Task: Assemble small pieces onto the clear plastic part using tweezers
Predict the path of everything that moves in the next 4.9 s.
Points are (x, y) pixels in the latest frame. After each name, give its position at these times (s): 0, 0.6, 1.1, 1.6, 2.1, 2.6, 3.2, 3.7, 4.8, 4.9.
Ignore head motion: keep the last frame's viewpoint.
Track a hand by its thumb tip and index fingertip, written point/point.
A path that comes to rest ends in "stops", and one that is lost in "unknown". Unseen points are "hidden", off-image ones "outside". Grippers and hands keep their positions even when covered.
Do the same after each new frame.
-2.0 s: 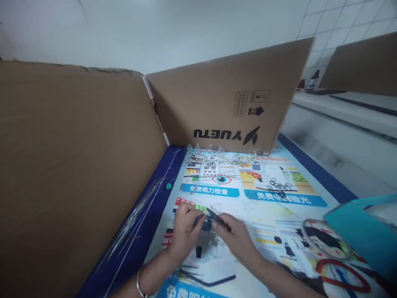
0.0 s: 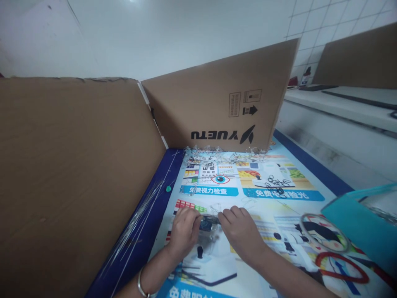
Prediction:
left hand: (199, 218)/(201, 219) (197, 218)/(200, 221) (197, 219)/(200, 223) (197, 221)/(201, 224) (197, 221)/(203, 225) (199, 221)/(204, 224) (198, 220)/(203, 222) (199, 220)/(204, 222) (201, 222)/(207, 224) (201, 223)/(206, 224)

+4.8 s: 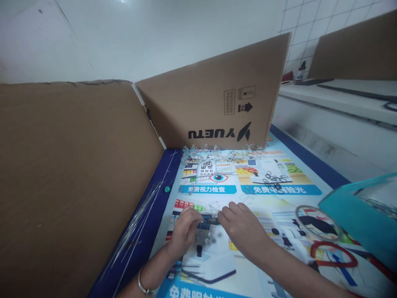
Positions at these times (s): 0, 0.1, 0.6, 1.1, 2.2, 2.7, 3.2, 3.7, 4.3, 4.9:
dark tweezers with yellow grip: (215, 220) (214, 220) (213, 222) (214, 223) (215, 219) (214, 220) (216, 219) (211, 216) (210, 214) (208, 213)
left hand: (199, 221)/(204, 222) (198, 221)/(204, 223) (198, 223)/(204, 224) (199, 224)/(205, 225) (196, 225)/(202, 225) (197, 226)/(204, 226) (192, 213)/(194, 212) (193, 214)/(195, 215) (191, 212)/(196, 210) (194, 212)/(198, 212)
right hand: (225, 218)/(223, 220) (225, 219)/(224, 222) (225, 219)/(223, 223) (227, 220)/(224, 224) (227, 217)/(224, 220) (225, 217)/(222, 218) (223, 219)/(223, 221) (208, 224)/(214, 229) (206, 216)/(207, 222) (205, 216)/(207, 221)

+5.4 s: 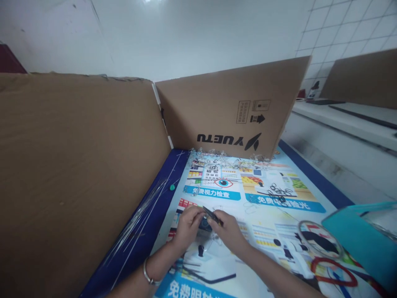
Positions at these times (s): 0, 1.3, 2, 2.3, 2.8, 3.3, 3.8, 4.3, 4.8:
right hand: (209, 220)/(214, 226) (224, 219)/(223, 221) (222, 222)/(221, 224) (211, 224)/(217, 231) (211, 223)/(215, 229) (214, 223)/(215, 225) (222, 221)/(221, 222) stops

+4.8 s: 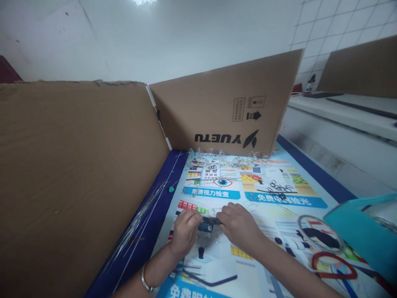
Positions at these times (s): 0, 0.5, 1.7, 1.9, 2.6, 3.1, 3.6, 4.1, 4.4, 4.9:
right hand: (221, 223)/(221, 223) (222, 221)/(222, 222) (219, 229)/(222, 228) (219, 229)/(222, 229) (219, 229)/(221, 227) (218, 228)/(221, 227) (219, 228)/(222, 227) (218, 228)/(222, 229) (218, 230)/(222, 229) (215, 235)/(221, 235)

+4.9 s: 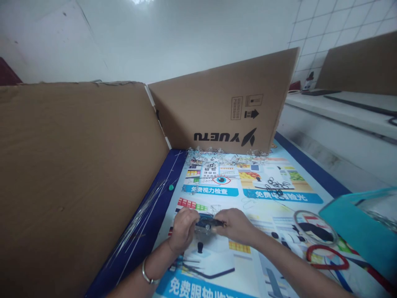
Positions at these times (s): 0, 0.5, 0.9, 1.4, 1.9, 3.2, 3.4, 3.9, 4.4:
left hand: (195, 220)/(200, 221) (196, 216)/(199, 218) (193, 215)/(197, 216) (195, 213)/(198, 215) (199, 216)/(204, 211) (197, 216)/(204, 214) (196, 216)/(203, 213) (197, 221)/(204, 213) (197, 223)/(206, 216)
right hand: (214, 230)/(219, 231) (212, 230)/(220, 233) (211, 221)/(213, 226) (211, 226)/(210, 227) (215, 216)/(214, 219) (215, 223)/(210, 218) (218, 221)/(212, 216) (223, 222)/(217, 220) (224, 223)/(218, 223)

